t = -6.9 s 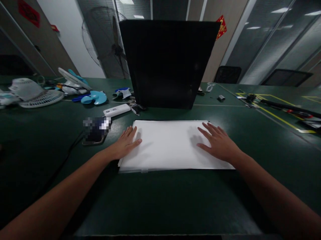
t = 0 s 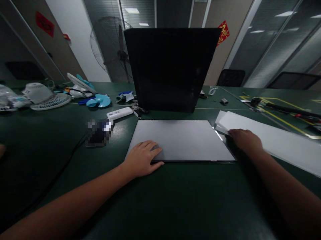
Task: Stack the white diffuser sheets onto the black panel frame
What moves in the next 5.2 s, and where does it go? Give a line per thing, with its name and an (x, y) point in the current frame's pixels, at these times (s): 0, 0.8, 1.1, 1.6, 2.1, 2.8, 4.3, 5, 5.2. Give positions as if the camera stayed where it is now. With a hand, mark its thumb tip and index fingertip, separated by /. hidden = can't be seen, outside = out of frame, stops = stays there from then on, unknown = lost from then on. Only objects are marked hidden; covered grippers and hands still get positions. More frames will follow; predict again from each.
matte white diffuser sheet: (268, 139) (184, 138) (178, 139) (176, 139) (176, 139) (176, 139) (176, 139) hidden hidden
glossy white sheet: hidden (262, 135) (262, 135) (262, 135) (262, 138) (261, 141) (187, 140) (179, 138) (178, 138)
left hand: (162, 163)/(161, 149) (159, 162)/(164, 151) (159, 158)/(153, 149) (157, 155)/(150, 151) (160, 159)/(155, 142) (161, 159)/(155, 143) (162, 160)/(156, 141) (161, 160)/(154, 139) (162, 160)/(154, 138)
right hand: (230, 132)/(231, 133) (198, 146)/(191, 138) (214, 137)/(211, 135) (209, 138)/(205, 133) unknown

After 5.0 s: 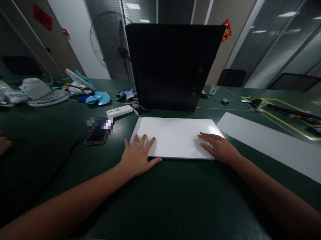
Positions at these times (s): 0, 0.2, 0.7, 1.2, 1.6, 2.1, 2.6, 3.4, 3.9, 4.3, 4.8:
translucent white diffuser sheet: (268, 140) (268, 140) (268, 140) (268, 140) (278, 148) (283, 150) hidden hidden (176, 138) (173, 139) (175, 141)
left hand: (162, 159)/(154, 138) (162, 159)/(155, 137) (161, 158)/(154, 139) (161, 158)/(153, 139) (161, 159)/(153, 139) (162, 159)/(153, 139) (161, 159)/(153, 140) (161, 158)/(153, 136) (163, 163)/(159, 140) (163, 159)/(153, 146) (158, 155)/(147, 141)
right hand: (201, 144)/(198, 136) (201, 145)/(197, 136) (204, 144)/(198, 136) (231, 133)/(236, 131) (228, 132)/(239, 132) (232, 132)/(243, 131) (220, 129)/(226, 122) (221, 132)/(226, 127) (214, 137)/(225, 145) (217, 134)/(227, 131) (213, 135)/(219, 130)

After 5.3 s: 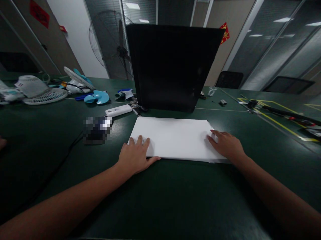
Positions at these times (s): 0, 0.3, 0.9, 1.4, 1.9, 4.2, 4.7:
black panel frame: hidden hidden hidden hidden hidden (247, 178) (236, 175)
translucent white diffuser sheet: (177, 139) (176, 139) (176, 139) (177, 136) (178, 135) (259, 157) (255, 153)
left hand: (160, 156)/(149, 139) (160, 157)/(149, 139) (160, 157)/(149, 139) (160, 157)/(149, 139) (160, 159)/(149, 138) (226, 166)/(242, 167) (226, 164)/(228, 160)
right hand: (208, 136)/(211, 132) (209, 136)/(212, 133) (214, 133)/(215, 131) (228, 128)/(220, 124) (226, 132)/(224, 122) (268, 183)/(256, 163) (242, 175)/(233, 156)

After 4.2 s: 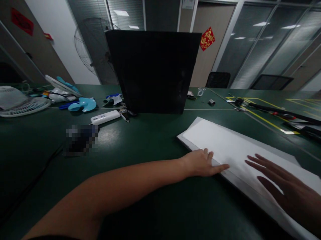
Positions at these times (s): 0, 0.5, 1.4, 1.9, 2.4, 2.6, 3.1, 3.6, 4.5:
black panel frame: (233, 177) (222, 175) (228, 165) (177, 167) (165, 155) (162, 151) (158, 151) (150, 149) (150, 149)
translucent white diffuser sheet: (243, 155) (238, 151) (247, 140) (248, 137) (249, 135) (250, 134) (245, 134) (184, 147) (156, 143)
left hand: (213, 167)/(228, 167) (212, 165)/(214, 161) (203, 167)/(211, 161) (152, 193)/(160, 176) (145, 186)/(153, 172) (144, 185)/(153, 166) (146, 181)/(153, 158) (149, 199)/(160, 171) (147, 175)/(149, 154)
right hand: (253, 181)/(241, 161) (229, 174)/(220, 155) (232, 152)/(226, 141) unknown

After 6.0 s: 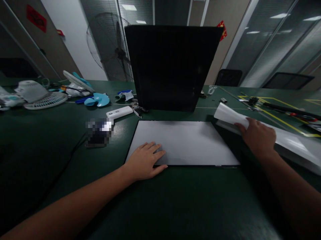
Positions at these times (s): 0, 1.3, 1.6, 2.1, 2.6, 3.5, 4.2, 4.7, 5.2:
matte white diffuser sheet: hidden (264, 134) (264, 134) (264, 134) (264, 134) (254, 142) (197, 141) (194, 142) (189, 141)
glossy white sheet: (266, 135) (195, 141) (193, 142) (179, 143) (144, 130) stops
left hand: (165, 167)/(165, 152) (162, 157)/(154, 141) (162, 156)/(154, 140) (162, 157)/(154, 139) (160, 157)/(154, 141) (161, 157)/(154, 141) (160, 157)/(155, 140) (161, 156)/(156, 138) (163, 159)/(157, 139)
right hand: (239, 123)/(248, 120) (184, 162)/(176, 153) (203, 138)/(205, 134) (209, 134)/(216, 131) (220, 129)/(225, 124) (223, 129)/(223, 127) (210, 133)/(213, 129) (213, 134)/(222, 137) (205, 136)/(212, 136)

